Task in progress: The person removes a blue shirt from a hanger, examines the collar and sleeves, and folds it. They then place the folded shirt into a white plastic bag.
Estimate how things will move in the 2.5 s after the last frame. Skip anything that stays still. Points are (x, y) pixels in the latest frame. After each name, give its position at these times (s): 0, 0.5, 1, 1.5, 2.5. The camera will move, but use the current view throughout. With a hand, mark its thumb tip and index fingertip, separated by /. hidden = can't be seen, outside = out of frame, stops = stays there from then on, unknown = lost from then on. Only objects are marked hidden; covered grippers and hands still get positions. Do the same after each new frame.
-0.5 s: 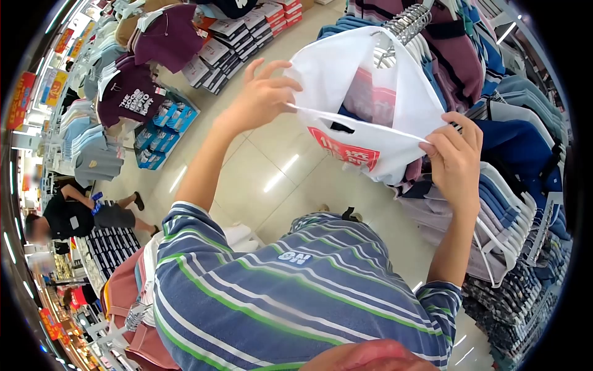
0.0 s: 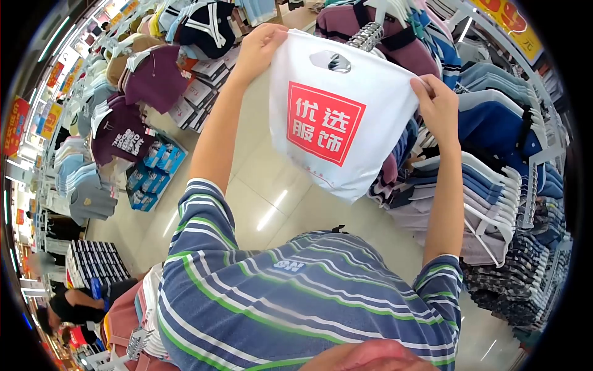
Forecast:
white plastic bag with red logo: (338, 116) (343, 119) (344, 118) (350, 125) (479, 276)
left hand: (285, 35)/(285, 33) (312, 51)/(313, 45) (329, 70)/(325, 60) (321, 87)/(295, 74) (473, 222)/(470, 212)
right hand: (414, 82)/(417, 85) (411, 84)/(414, 85) (411, 80)/(415, 80) (430, 127)/(437, 125) (511, 301)/(511, 302)

